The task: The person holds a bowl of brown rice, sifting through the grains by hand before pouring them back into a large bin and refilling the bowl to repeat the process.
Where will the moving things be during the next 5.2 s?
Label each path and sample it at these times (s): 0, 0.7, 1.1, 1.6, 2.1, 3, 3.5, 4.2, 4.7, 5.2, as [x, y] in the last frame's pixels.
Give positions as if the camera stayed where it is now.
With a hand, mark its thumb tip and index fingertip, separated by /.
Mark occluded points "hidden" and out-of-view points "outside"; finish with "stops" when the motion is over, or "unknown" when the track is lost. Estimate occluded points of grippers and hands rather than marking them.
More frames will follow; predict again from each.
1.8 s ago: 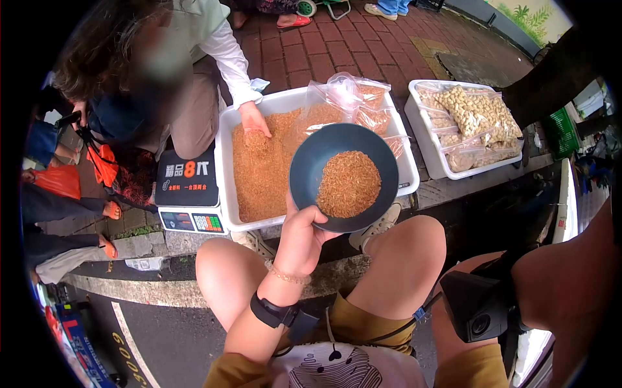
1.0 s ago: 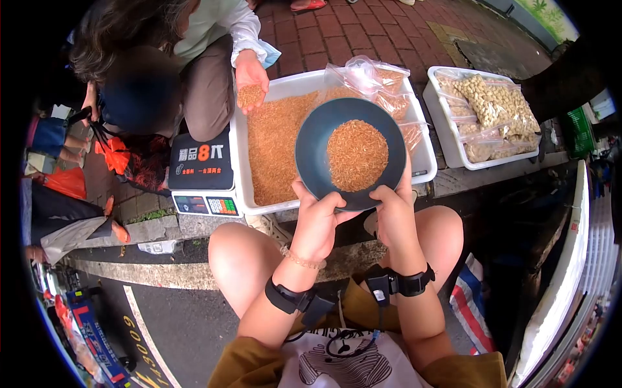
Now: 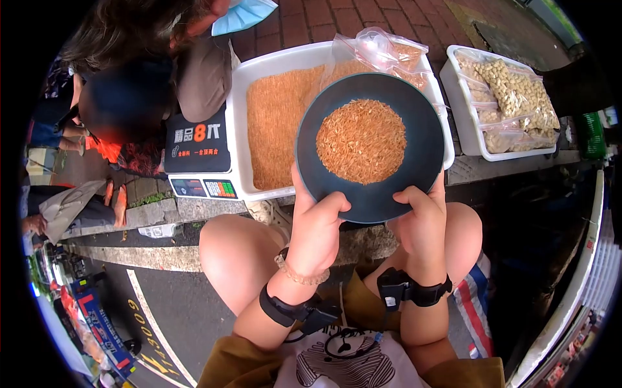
dark blue bowl: [369, 147] [351, 142] [364, 148] [380, 154] [375, 155] [374, 154] [379, 153] [379, 146] [377, 155] [377, 152]
left hand: [343, 199]/[318, 150] [339, 193]/[325, 149] [347, 197]/[324, 155] [350, 200]/[325, 145] [346, 201]/[325, 146] [351, 198]/[327, 151] [358, 195]/[332, 144] [362, 173]/[338, 140] [357, 186]/[328, 149] [356, 182]/[328, 146]
right hand: [399, 196]/[417, 136] [400, 171]/[414, 125] [457, 159]/[454, 133] [388, 168]/[373, 153] [417, 146]/[397, 128] [418, 153]/[409, 138] [363, 172]/[373, 144] [355, 166]/[358, 152] [354, 165]/[356, 154] [352, 168]/[357, 162]

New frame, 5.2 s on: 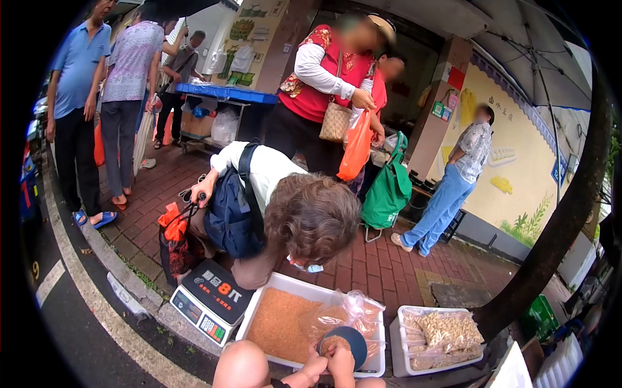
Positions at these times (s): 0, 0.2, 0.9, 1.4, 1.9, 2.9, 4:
dark blue bowl: [343, 346] [343, 347] [341, 341] [332, 329] [340, 341] [334, 331] [336, 332]
left hand: [329, 356]/[319, 338] [328, 357]/[318, 338] [326, 356]/[317, 336] [325, 350]/[313, 331] [317, 335]/[319, 329] [322, 347]/[318, 331] [321, 348]/[313, 328]
right hand: [328, 350]/[332, 348] [329, 349]/[332, 347] [338, 345]/[340, 343] [357, 342]/[368, 330] [365, 342]/[362, 332] [344, 351]/[361, 328] [348, 351]/[362, 329]

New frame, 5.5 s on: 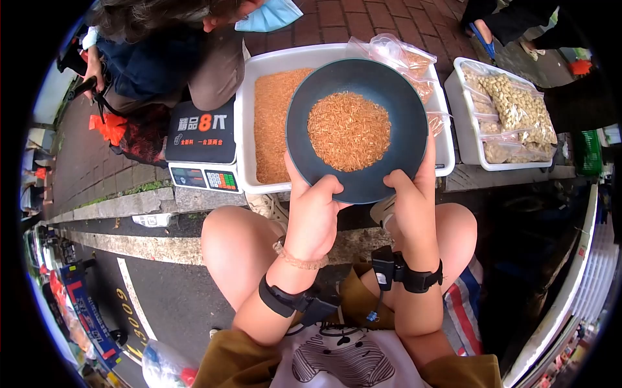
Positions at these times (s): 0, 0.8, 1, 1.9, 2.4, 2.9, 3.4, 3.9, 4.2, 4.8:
dark blue bowl: [357, 131] [358, 129] [357, 129] [375, 114] [417, 42] [394, 42] [367, 42] [379, 40] [347, 102] [298, 140]
left hand: [338, 182]/[320, 137] [338, 179]/[322, 139] [338, 178]/[326, 141] [355, 165]/[328, 135] [355, 165]/[350, 136] [365, 165]/[366, 141] [368, 164]/[370, 142] [365, 162]/[368, 140] [383, 173]/[395, 165] [375, 168]/[387, 163]
right hand: [392, 172]/[415, 114] [392, 173]/[414, 114] [392, 174]/[415, 114] [389, 150]/[389, 126] [428, 64]/[443, 49] [414, 57]/[424, 36] [393, 61]/[394, 25] [406, 58]/[408, 21] [380, 114]/[379, 76] [322, 147]/[302, 121]

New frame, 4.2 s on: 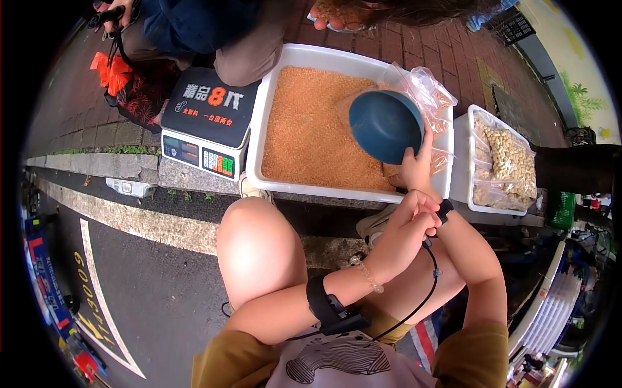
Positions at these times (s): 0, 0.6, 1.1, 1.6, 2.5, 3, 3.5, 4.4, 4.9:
dark blue bowl: [386, 126] [321, 145] [363, 153] [418, 159] [426, 184] [425, 186] [433, 204] [431, 203] [420, 193]
left hand: [430, 212]/[437, 206] [424, 207]/[429, 202] [421, 206]/[426, 198] [365, 165]/[351, 138] [391, 172]/[399, 148] [389, 168]/[397, 147] [410, 191]/[409, 157] [409, 195]/[406, 154] [384, 175]/[390, 151]
right hand: [411, 147]/[424, 114] [342, 159]/[331, 128] [373, 172]/[384, 149] [423, 197]/[412, 180] [463, 204]/[455, 180] [466, 201]/[469, 180] [443, 194]/[447, 188] [438, 191]/[443, 186] [465, 198]/[473, 195]

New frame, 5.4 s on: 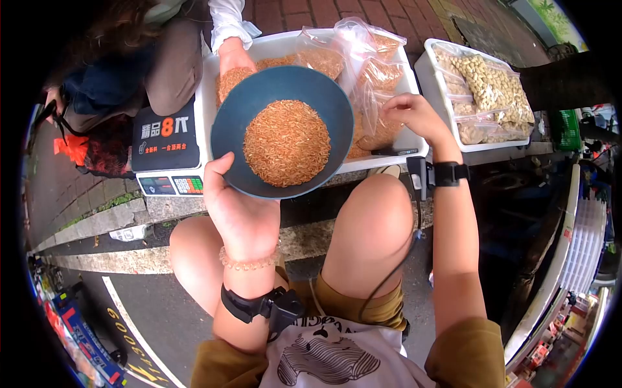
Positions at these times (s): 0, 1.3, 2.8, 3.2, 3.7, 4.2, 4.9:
dark blue bowl: [282, 132] [299, 136] [331, 139] [330, 130] [320, 119] [325, 129] [308, 122]
left hand: [225, 149]/[242, 124] [223, 153]/[244, 118] [278, 148]/[280, 120] [258, 148]/[275, 118] [253, 154]/[268, 122] [253, 147]/[265, 116] [250, 141]/[246, 115]
right hand: [387, 114]/[383, 113] [586, 131]/[566, 80] [401, 112]/[378, 99] [429, 109]/[425, 98] [378, 137]/[378, 89] [390, 137]/[387, 83] [379, 132]/[374, 70]

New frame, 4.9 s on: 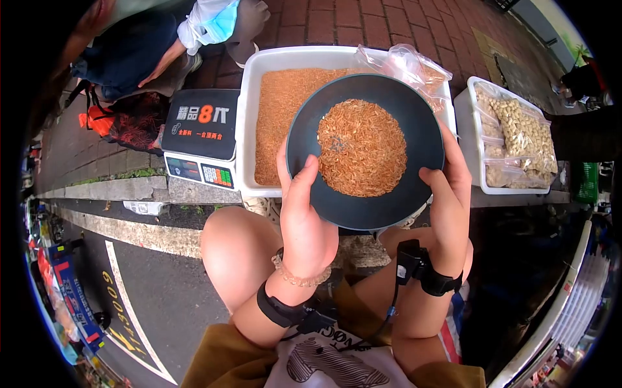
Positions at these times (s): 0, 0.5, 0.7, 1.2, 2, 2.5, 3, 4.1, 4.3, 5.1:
dark blue bowl: [365, 151] [364, 151] [361, 148] [359, 149] [371, 169] [351, 158] [346, 155] [366, 166] [341, 138] [350, 149]
left hand: [310, 159]/[305, 130] [305, 158]/[319, 136] [297, 158]/[309, 135] [299, 159]/[295, 132] [314, 161]/[319, 140] [287, 155]/[305, 134] [281, 158]/[302, 136] [301, 153]/[301, 135] [291, 159]/[287, 140] [298, 165]/[287, 147]
right hand: [425, 173]/[432, 114] [417, 180]/[423, 107] [411, 174]/[417, 118] [405, 162]/[410, 126] [365, 173]/[342, 155] [456, 149]/[452, 136] [436, 142]/[444, 132] [416, 165]/[405, 128] [376, 162]/[397, 102] [400, 185]/[405, 122]

